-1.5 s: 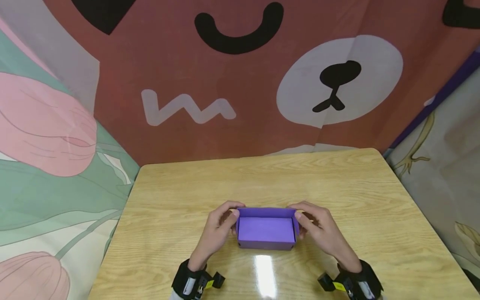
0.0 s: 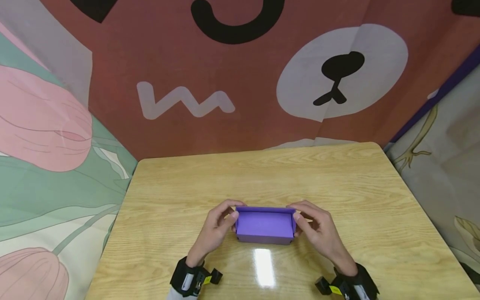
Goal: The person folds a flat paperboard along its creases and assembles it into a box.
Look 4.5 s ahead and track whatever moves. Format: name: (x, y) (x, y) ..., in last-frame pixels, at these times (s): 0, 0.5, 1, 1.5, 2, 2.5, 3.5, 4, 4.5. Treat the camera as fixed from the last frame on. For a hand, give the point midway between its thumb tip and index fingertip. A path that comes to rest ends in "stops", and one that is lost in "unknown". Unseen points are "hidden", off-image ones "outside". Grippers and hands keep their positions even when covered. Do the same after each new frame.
left hand: (242, 211) (242, 213) (242, 216) (242, 218) (242, 223) (243, 226) (237, 214) (241, 218) (242, 220)
right hand: (293, 212) (294, 216) (294, 217) (294, 220) (294, 224) (293, 228) (301, 215) (292, 218) (291, 221)

